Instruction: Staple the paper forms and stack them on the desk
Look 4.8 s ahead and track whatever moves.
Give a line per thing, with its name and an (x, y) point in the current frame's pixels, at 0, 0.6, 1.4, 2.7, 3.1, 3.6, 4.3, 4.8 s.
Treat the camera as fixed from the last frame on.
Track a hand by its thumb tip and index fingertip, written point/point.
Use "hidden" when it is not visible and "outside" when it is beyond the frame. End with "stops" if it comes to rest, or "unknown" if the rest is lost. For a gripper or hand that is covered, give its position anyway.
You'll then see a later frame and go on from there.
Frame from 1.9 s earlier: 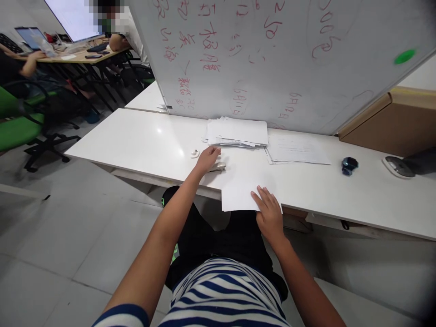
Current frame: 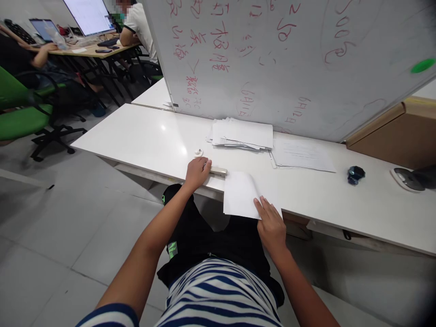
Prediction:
white paper form set: (248, 194) (246, 194) (248, 196) hidden (244, 196) (250, 195) (277, 194) (277, 196)
left hand: (210, 161)/(212, 164) (210, 161)/(211, 164) (230, 156)/(224, 153) (230, 160)/(227, 155) (229, 153)/(226, 154) (221, 147)/(222, 148) (223, 148)/(223, 150) (224, 149)/(224, 152)
right hand: (267, 216)/(256, 200) (260, 214)/(249, 198) (258, 216)/(247, 200) unknown

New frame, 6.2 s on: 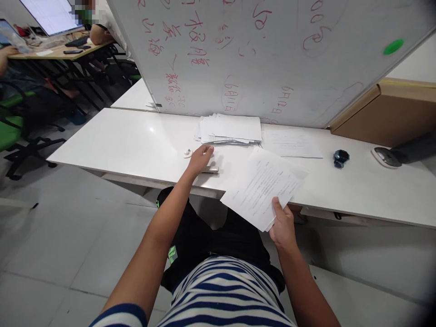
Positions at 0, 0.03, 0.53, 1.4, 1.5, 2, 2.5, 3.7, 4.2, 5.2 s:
white paper form set: (262, 188) (262, 188) (264, 187) (268, 184) (274, 172) (231, 128) (230, 128) (235, 127) stops
white paper form set: (292, 143) (292, 143) (292, 143) (292, 143) (292, 143) (292, 143) (292, 143) (292, 143) (289, 144) (281, 170)
left hand: (212, 147)/(214, 150) (212, 147)/(214, 150) (213, 147)/(213, 151) (210, 145)/(214, 150) (209, 144)/(214, 149) (216, 147)/(217, 157) (218, 148)/(217, 159) (221, 152)/(218, 156) stops
right hand: (275, 198)/(270, 191) (275, 198)/(270, 192) (278, 197)/(274, 192) (279, 195)/(279, 188) (284, 180)/(283, 171) (236, 135)/(228, 130) (241, 136)/(234, 131) (267, 125)/(266, 121) (268, 147)/(281, 141) (265, 170)/(264, 167)

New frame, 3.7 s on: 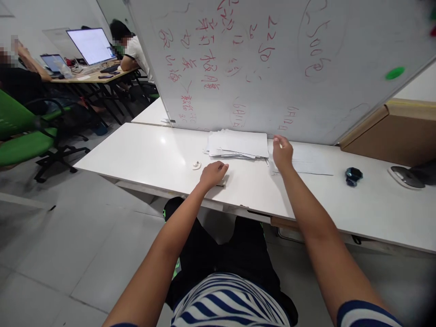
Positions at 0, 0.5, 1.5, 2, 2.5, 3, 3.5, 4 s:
white paper form set: (303, 160) (295, 160) (286, 186) (274, 195) (270, 207) (266, 195) (264, 200) (264, 203)
left hand: (228, 165)/(225, 169) (227, 165)/(225, 169) (226, 167)/(225, 169) (259, 202)/(258, 192) (250, 212)/(256, 210) (228, 185)/(229, 187) (224, 186)/(225, 190) (233, 195)/(230, 200)
right hand: (273, 141)/(272, 137) (274, 162)/(288, 156) (271, 185)/(271, 182) (294, 217)/(289, 206) (308, 234)/(286, 225) (279, 227)/(274, 222) (276, 230)/(273, 228) (290, 228)/(272, 224)

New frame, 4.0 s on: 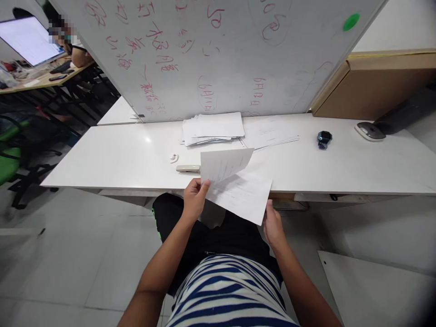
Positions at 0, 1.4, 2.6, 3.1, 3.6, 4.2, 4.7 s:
white paper form set: (234, 183) (245, 182) (242, 170) (228, 195) (225, 195) stops
left hand: (207, 181)/(207, 186) (221, 187)/(219, 180) (218, 173)/(221, 170) (180, 164)/(182, 159) (188, 171)/(191, 163) (188, 168)/(191, 161) (206, 149)/(200, 143)
right hand: (267, 201)/(254, 201) (272, 184)/(275, 182) (253, 185)/(256, 177) (245, 198)/(244, 194) (243, 200)/(242, 194) stops

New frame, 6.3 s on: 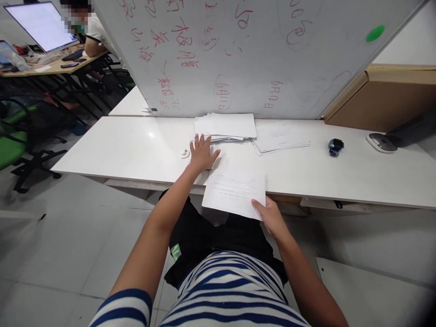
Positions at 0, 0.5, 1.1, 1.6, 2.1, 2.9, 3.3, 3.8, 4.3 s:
white paper form set: (234, 193) (235, 191) (237, 190) (235, 193) (234, 193) (279, 181) (277, 182) (268, 183) (262, 176)
left hand: (219, 150)/(210, 137) (219, 151)/(210, 139) (220, 154)/(215, 141) (219, 152)/(214, 144) (208, 144)/(208, 139) (206, 141)/(209, 144) (206, 141)/(210, 145) (206, 141)/(210, 145) (210, 145)/(211, 152)
right hand: (252, 199)/(250, 193) (252, 199)/(250, 193) (253, 199)/(251, 193) (253, 198)/(250, 194) (251, 199)/(249, 195) (294, 194)/(295, 187) (292, 195)/(296, 187) (285, 197)/(289, 186) (279, 187)/(282, 179)

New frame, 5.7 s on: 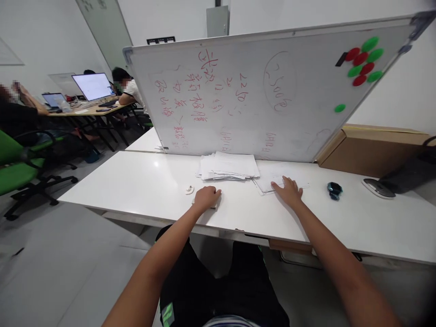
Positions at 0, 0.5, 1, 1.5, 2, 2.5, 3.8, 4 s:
white paper form set: (279, 181) (282, 181) (280, 186) (282, 217) (272, 227) (266, 219) (256, 228) (253, 229)
left hand: (221, 190)/(214, 199) (221, 190)/(213, 198) (220, 189)/(213, 198) (219, 187)/(213, 197) (236, 226)/(236, 229) (251, 234)/(256, 242) (253, 255)/(247, 235) (260, 254)/(263, 235)
right hand: (273, 183)/(283, 177) (269, 186)/(281, 180) (284, 192)/(283, 197) (286, 227)/(283, 223) (265, 245)/(261, 232) (269, 239)/(271, 226) (272, 252)/(273, 264) (267, 254)/(268, 264)

